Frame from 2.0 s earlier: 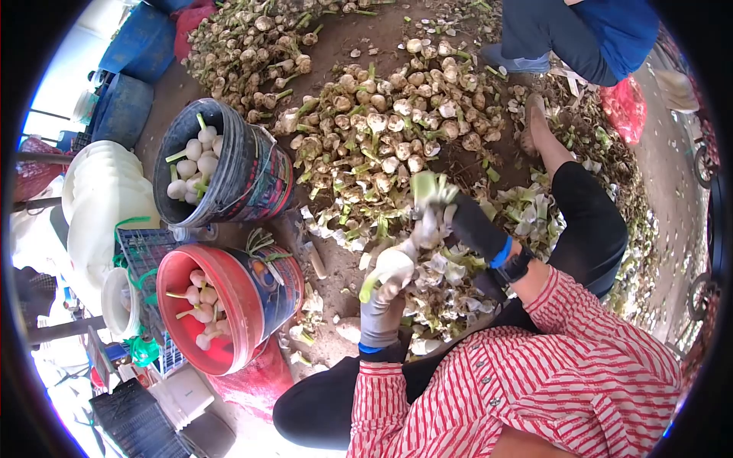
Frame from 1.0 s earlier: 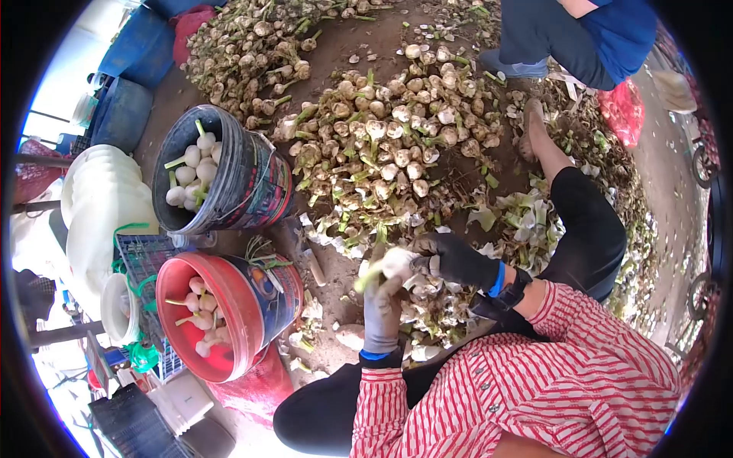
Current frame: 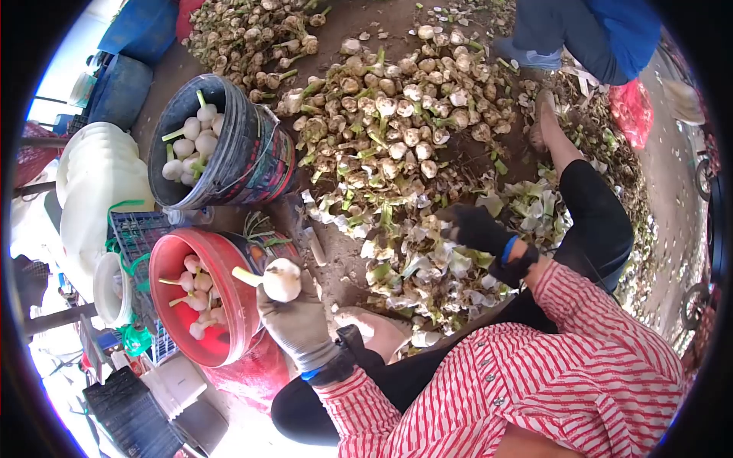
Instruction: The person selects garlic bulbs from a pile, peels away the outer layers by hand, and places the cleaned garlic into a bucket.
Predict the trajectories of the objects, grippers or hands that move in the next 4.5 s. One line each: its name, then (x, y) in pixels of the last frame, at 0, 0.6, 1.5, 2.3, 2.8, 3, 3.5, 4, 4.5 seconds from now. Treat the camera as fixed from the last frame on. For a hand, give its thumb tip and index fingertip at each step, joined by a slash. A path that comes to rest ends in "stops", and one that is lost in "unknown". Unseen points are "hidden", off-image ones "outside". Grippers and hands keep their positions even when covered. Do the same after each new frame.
garlic bulb with green stem: hidden (392, 235) (399, 236) (429, 267) (421, 247) (415, 257) (444, 283) (435, 264) (416, 280)
left hand: (261, 287)/(269, 268) (399, 247)/(386, 233) (414, 257)/(393, 229) (431, 276)/(407, 242) (387, 256)/(409, 238) (384, 259)/(387, 238) (424, 294)/(425, 253) (427, 269)/(406, 233) (382, 258)/(399, 244)
right hand: (448, 231)/(445, 210) (460, 231)/(456, 225) (420, 232)/(402, 225) (443, 244)/(430, 238) (438, 240)/(427, 223) (448, 245)/(439, 247) (456, 220)/(453, 205) (440, 250)/(434, 250) (449, 265)/(424, 251)

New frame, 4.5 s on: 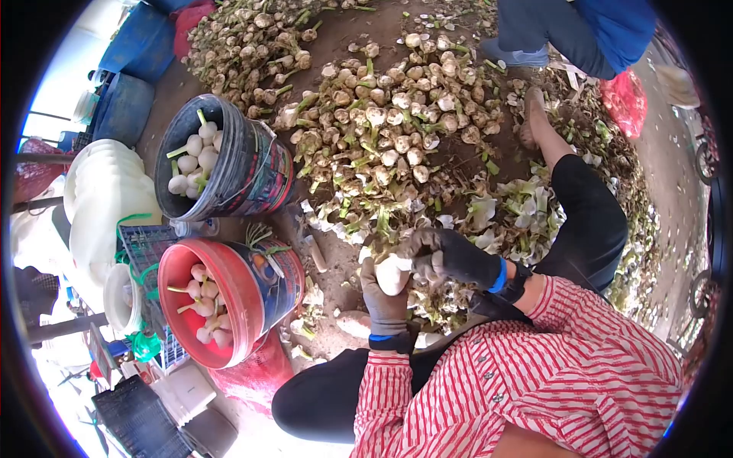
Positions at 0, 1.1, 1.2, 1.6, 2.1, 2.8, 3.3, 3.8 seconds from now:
garlic bulb with green stem: (393, 275) (192, 137) (192, 137) hidden hidden hidden hidden hidden
bunch of garlic peels: (441, 303) (441, 303) (441, 303) (452, 259) (514, 222) (499, 211) (610, 232) (644, 242)
left hand: (371, 259)/(388, 246) (231, 229)/(249, 212) (243, 224)/(259, 209) (384, 263)/(375, 262) (509, 258)/(506, 253) (487, 259)/(481, 256) (461, 248)/(466, 244) (476, 244)/(479, 244)
right hand: (433, 263)/(408, 250) (344, 248)/(333, 235) (358, 243)/(347, 232) (499, 225)/(484, 215) (523, 95)/(525, 90) (512, 81)/(509, 84) (544, 161)/(538, 155) (617, 252)/(614, 246)

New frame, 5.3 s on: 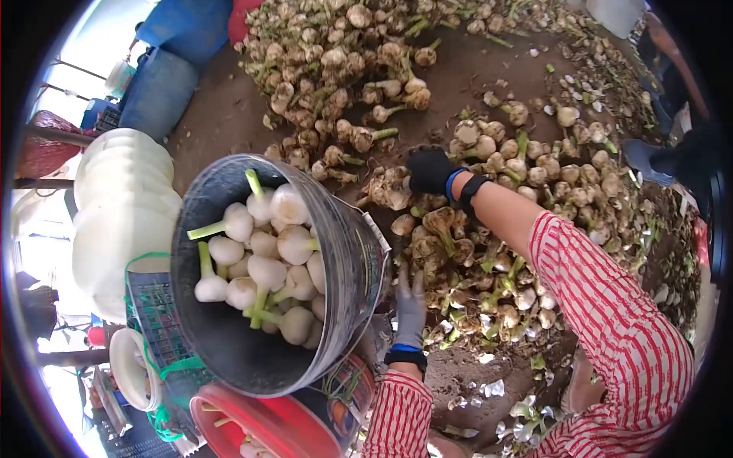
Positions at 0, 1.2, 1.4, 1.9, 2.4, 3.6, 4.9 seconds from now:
garlic bulb with green stem: hidden hidden hidden (492, 345) outside outside outside
left hand: (420, 276)/(401, 263) (420, 311)/(399, 295) (460, 315)/(441, 296) (501, 364)/(475, 319) unknown
right hand: (411, 181)/(411, 169) (399, 222)/(385, 213) (396, 221)/(378, 213) (548, 361)/(516, 333) unknown

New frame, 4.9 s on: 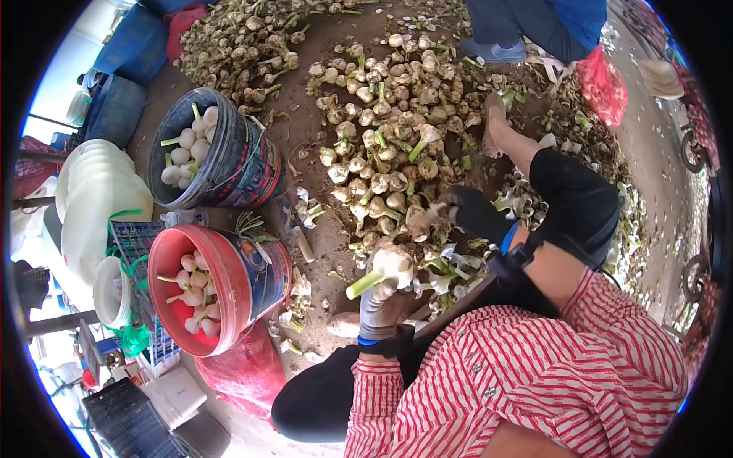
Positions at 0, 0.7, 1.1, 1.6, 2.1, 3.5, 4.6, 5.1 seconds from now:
garlic bulb with green stem: (392, 268) (409, 262) (402, 256) (398, 258) (394, 236) hidden hidden hidden
garlic bulb with green stem: hidden hidden hidden hidden hidden (378, 223) (377, 240) (369, 259)
left hand: (394, 284)/(392, 246) (424, 272)/(397, 241) (415, 271)/(396, 239) (407, 271)/(392, 240) (381, 262)/(394, 242) (399, 228)/(366, 211) (347, 258)/(377, 238) (363, 254)/(369, 237)
right hand: (446, 220)/(438, 213) (432, 243)/(424, 231) (417, 255)/(405, 231) (429, 241)/(404, 213) (420, 252)/(411, 244) (394, 210)/(380, 201) (403, 231)/(388, 227) (414, 247)/(399, 250)

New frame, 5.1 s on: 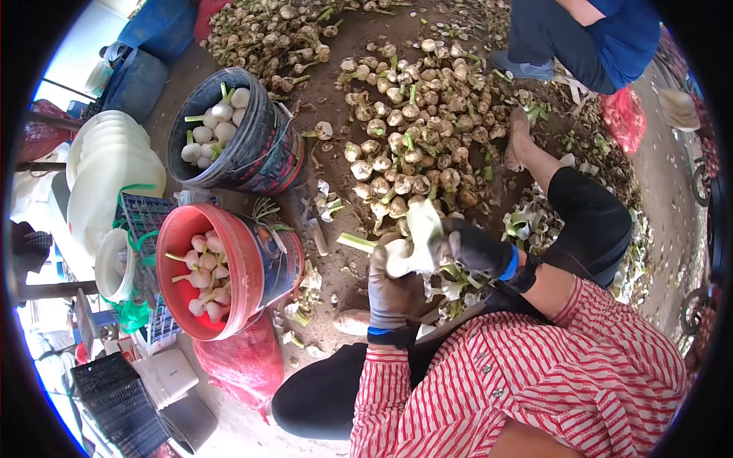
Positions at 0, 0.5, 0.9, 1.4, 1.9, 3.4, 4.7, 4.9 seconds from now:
garlic bulb with green stem: (396, 256) (373, 258) (398, 264) (390, 271) (394, 275) (390, 275) (391, 273) (395, 270)
left hand: (391, 251)/(396, 235) (356, 259)/(376, 245) (370, 257)/(389, 247) (360, 256)/(386, 246) (363, 255)/(388, 254) (357, 257)/(379, 258) (398, 260)/(410, 262) (384, 252)/(405, 252)
right hand: (442, 248)/(426, 251) (503, 220)/(486, 212) (469, 247)/(452, 224) (417, 250)/(400, 237) (403, 268)/(393, 244) (414, 259)/(395, 241) (427, 290)/(419, 277) (409, 283)/(408, 262)

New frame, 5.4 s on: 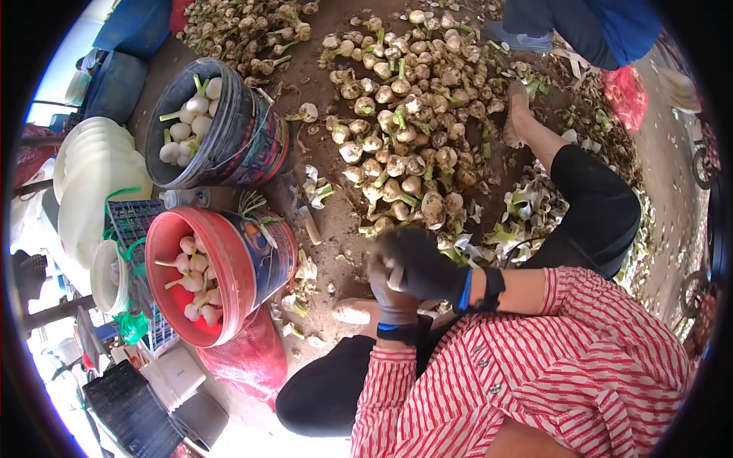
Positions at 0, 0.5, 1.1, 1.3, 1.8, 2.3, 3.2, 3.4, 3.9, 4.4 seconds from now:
garlic bulb with green stem: (389, 270) (363, 254) (333, 234) (152, 131) (175, 128) stops
garlic bulb with green stem: hidden hidden hidden hidden (397, 220) (397, 249) (414, 271) (429, 282) (387, 289) (343, 267)
left hand: (385, 251)/(396, 239) (377, 257)/(391, 245) (304, 241)/(326, 224) (223, 217)/(229, 186) (420, 231)/(382, 205) (411, 265)/(388, 236) (424, 282)/(407, 254) (421, 306)/(430, 262) (412, 285)/(404, 267) (321, 277)/(332, 263)
right hand: (385, 264)/(373, 241) (371, 269)/(364, 238) (422, 239)/(408, 226) (454, 173)/(444, 159) (405, 199)/(398, 202) (418, 237)/(406, 228) (444, 259)/(450, 254) (462, 238)/(446, 243) (463, 265)/(456, 274) (509, 234)/(510, 227)

